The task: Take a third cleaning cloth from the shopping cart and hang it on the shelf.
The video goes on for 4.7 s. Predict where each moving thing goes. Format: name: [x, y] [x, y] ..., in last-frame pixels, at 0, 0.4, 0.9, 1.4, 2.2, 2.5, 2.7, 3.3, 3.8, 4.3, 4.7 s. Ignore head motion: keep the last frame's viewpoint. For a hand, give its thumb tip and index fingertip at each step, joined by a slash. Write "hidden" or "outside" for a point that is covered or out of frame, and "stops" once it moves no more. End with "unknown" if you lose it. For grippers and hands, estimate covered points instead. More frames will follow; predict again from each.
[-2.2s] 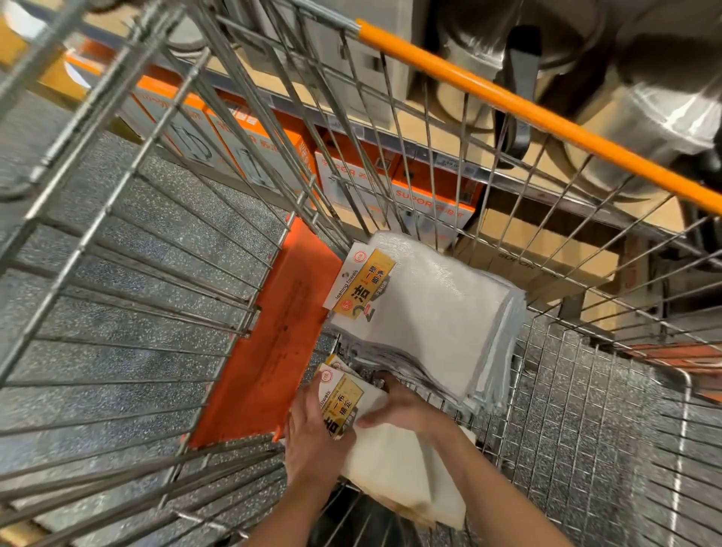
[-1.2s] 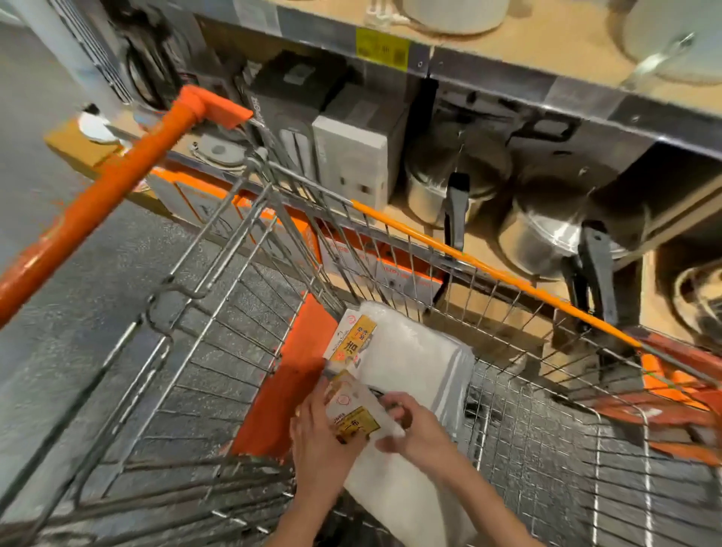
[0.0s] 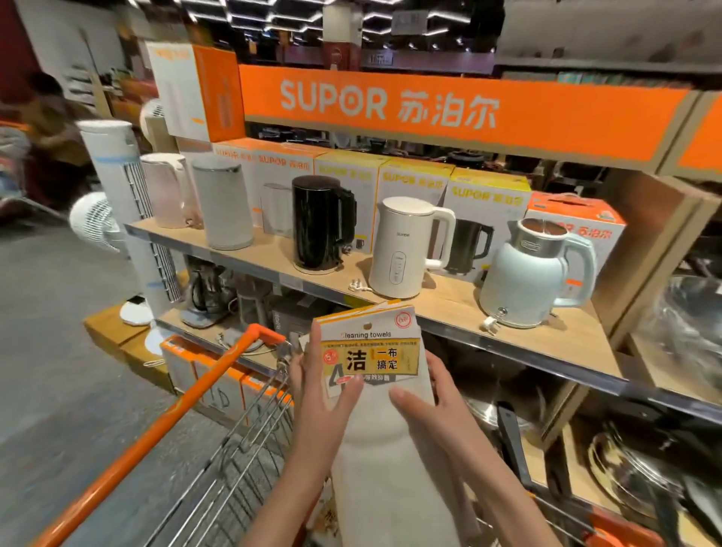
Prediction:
cream cleaning cloth pack: [389, 434] [343, 441] outside outside hidden hidden hidden hidden hidden hidden hidden
left hand: [361, 370]/[319, 317] [328, 380]/[314, 339] [22, 489]/[5, 428] outside unknown
right hand: [383, 394]/[405, 344] [340, 399]/[374, 311] [85, 469]/[100, 368] outside unknown

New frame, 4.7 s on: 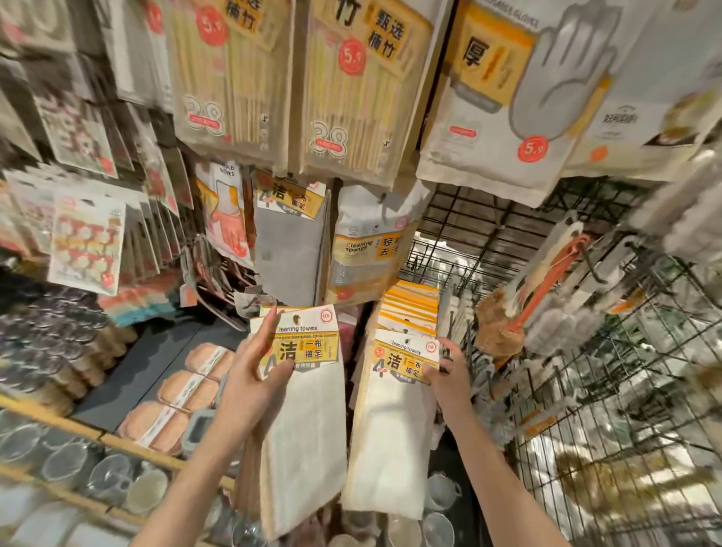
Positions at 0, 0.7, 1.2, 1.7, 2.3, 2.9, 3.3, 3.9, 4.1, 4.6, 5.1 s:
cream cleaning cloth pack: [391, 421] [395, 404] [391, 393] [392, 381] [410, 353] [410, 353] [410, 353] hidden hidden hidden hidden
cream cleaning cloth pack: [305, 415] [303, 418] [317, 420] [323, 443] [333, 471] [327, 467] [353, 448] [383, 414] [387, 401] [386, 387] [388, 384]
left hand: [295, 360]/[278, 304] [286, 366]/[268, 316] [299, 367]/[279, 318] [317, 383]/[276, 322] [330, 412]/[304, 353] [326, 396]/[304, 346] [302, 374]/[288, 331] [282, 361]/[265, 320] [278, 360]/[260, 319] [282, 359]/[270, 319] [286, 368]/[275, 328]
right hand: [428, 371]/[435, 342] [426, 361]/[429, 337] [422, 357]/[424, 335] [416, 360]/[423, 339] [352, 384]/[367, 348] [367, 377]/[379, 350] [404, 379]/[415, 355] [418, 363]/[426, 342] [418, 359]/[426, 340] [421, 353]/[425, 335] [419, 355]/[433, 344]

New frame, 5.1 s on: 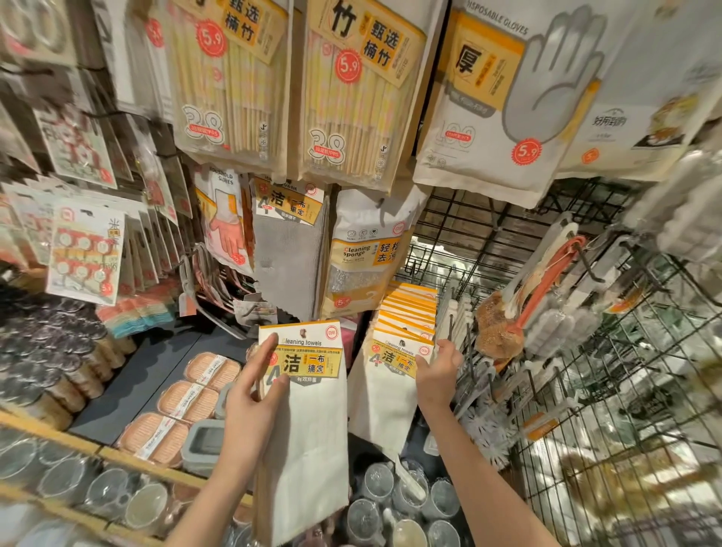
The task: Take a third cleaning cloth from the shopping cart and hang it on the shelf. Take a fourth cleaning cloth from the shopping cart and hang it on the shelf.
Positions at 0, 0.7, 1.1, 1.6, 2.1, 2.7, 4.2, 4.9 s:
cream cleaning cloth pack: [389, 389] [406, 355] hidden hidden hidden hidden hidden hidden
cream cleaning cloth pack: [305, 429] [341, 454] [387, 424] [392, 403] [393, 383] [395, 370] hidden hidden
left hand: [287, 373]/[276, 333] [327, 394]/[323, 352] [379, 391]/[380, 350] [385, 380]/[387, 340] [387, 367]/[395, 324] [399, 365]/[396, 331] unknown
right hand: [420, 358]/[434, 347] [372, 387]/[379, 352] [417, 380]/[421, 347] [418, 366]/[428, 343] [422, 354]/[426, 329] [419, 348]/[423, 323] unknown

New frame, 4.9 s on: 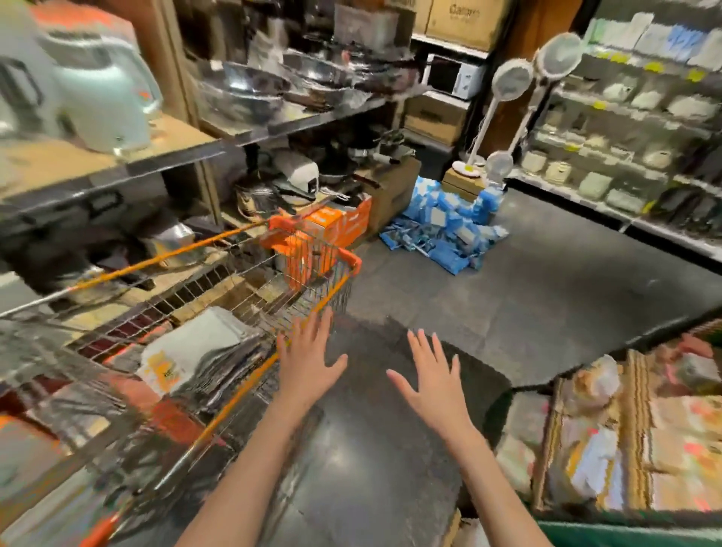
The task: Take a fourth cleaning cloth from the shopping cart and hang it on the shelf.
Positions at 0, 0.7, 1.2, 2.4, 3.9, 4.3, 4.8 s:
grey-edged white cleaning cloth pack: [194, 347] [194, 347] [194, 347] [215, 362] [201, 327] [183, 296] [149, 216]
stack of grey-edged cleaning cloth packs: [212, 365] [212, 365] [212, 365] [222, 359] [206, 328] [189, 298] [153, 221]
left hand: [346, 350]/[323, 301] [222, 318]/[176, 304] [190, 337]/[150, 337] [203, 369]/[178, 378] [182, 331]/[149, 344] [167, 299]/[118, 297] [128, 210]/[36, 207]
right hand: [388, 366]/[411, 327] [246, 287]/[252, 263] [192, 319]/[185, 300] [171, 370]/[158, 362] [177, 318]/[179, 302] [172, 281]/[173, 264] [141, 195]/[141, 180]

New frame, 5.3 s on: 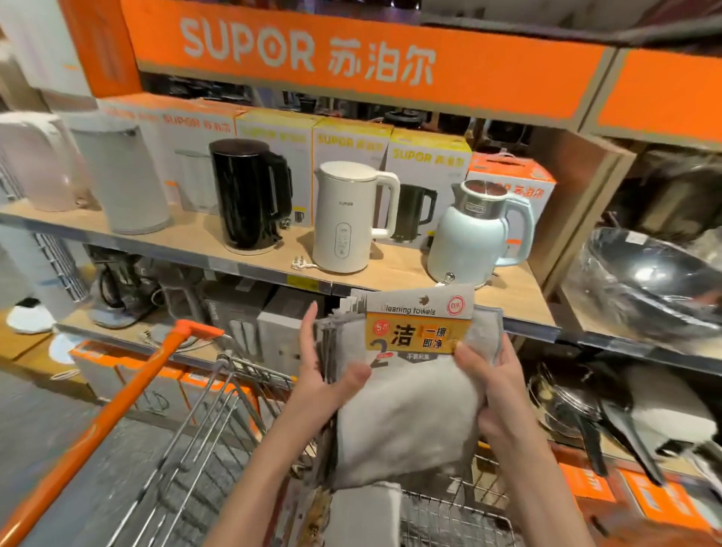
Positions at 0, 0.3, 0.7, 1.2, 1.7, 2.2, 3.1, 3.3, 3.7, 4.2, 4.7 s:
grey-edged white cleaning cloth pack: [408, 389] [459, 363] [477, 345] [440, 388] [411, 463] outside hidden hidden hidden hidden hidden
stack of grey-edged cleaning cloth packs: [397, 395] [426, 371] [452, 358] [412, 400] [392, 467] outside hidden hidden hidden hidden hidden
left hand: [373, 382]/[314, 294] [421, 360]/[327, 243] [444, 308]/[333, 183] [406, 334]/[325, 207] [359, 460]/[350, 338] [85, 532]/[149, 456] unknown
right hand: [449, 357]/[459, 318] [521, 334]/[524, 269] [538, 278]/[563, 227] [488, 315]/[464, 283] [434, 371]/[485, 310] [278, 477]/[355, 437] unknown

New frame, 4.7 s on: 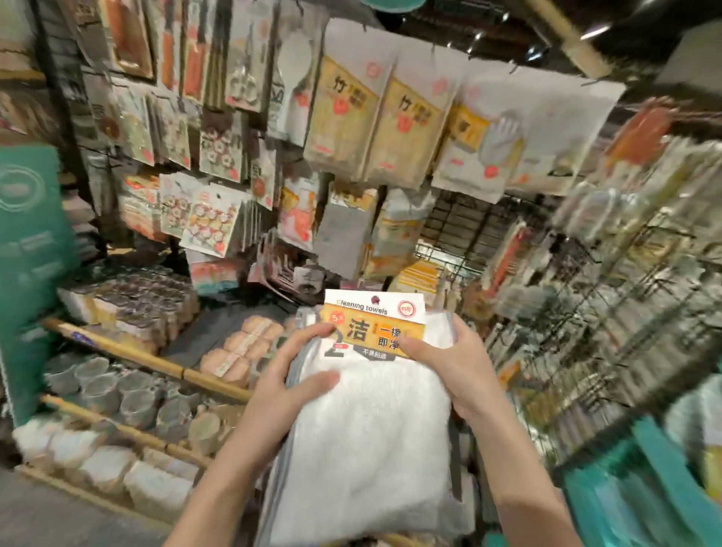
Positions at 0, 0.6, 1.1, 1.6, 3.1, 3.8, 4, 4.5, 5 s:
grey-edged white cleaning cloth pack: [370, 420] [476, 363] [423, 286] [455, 252] [474, 226] [491, 186] stops
stack of grey-edged cleaning cloth packs: [361, 429] [403, 394] [372, 316] [399, 269] [423, 253] [431, 276] stops
left hand: [345, 373]/[337, 325] [415, 340]/[411, 317] [380, 279]/[382, 263] [393, 247]/[394, 232] [413, 232]/[402, 219] [416, 247]/[411, 222] [416, 246]/[409, 220] [425, 240]/[409, 210] [414, 239]/[415, 221]
right hand: [394, 342]/[409, 318] [473, 330]/[487, 313] [451, 277]/[461, 272] [481, 245]/[490, 241] [482, 232]/[502, 220] [446, 248]/[461, 223] [446, 247]/[462, 221] [459, 243]/[471, 234] [472, 236]/[485, 226]

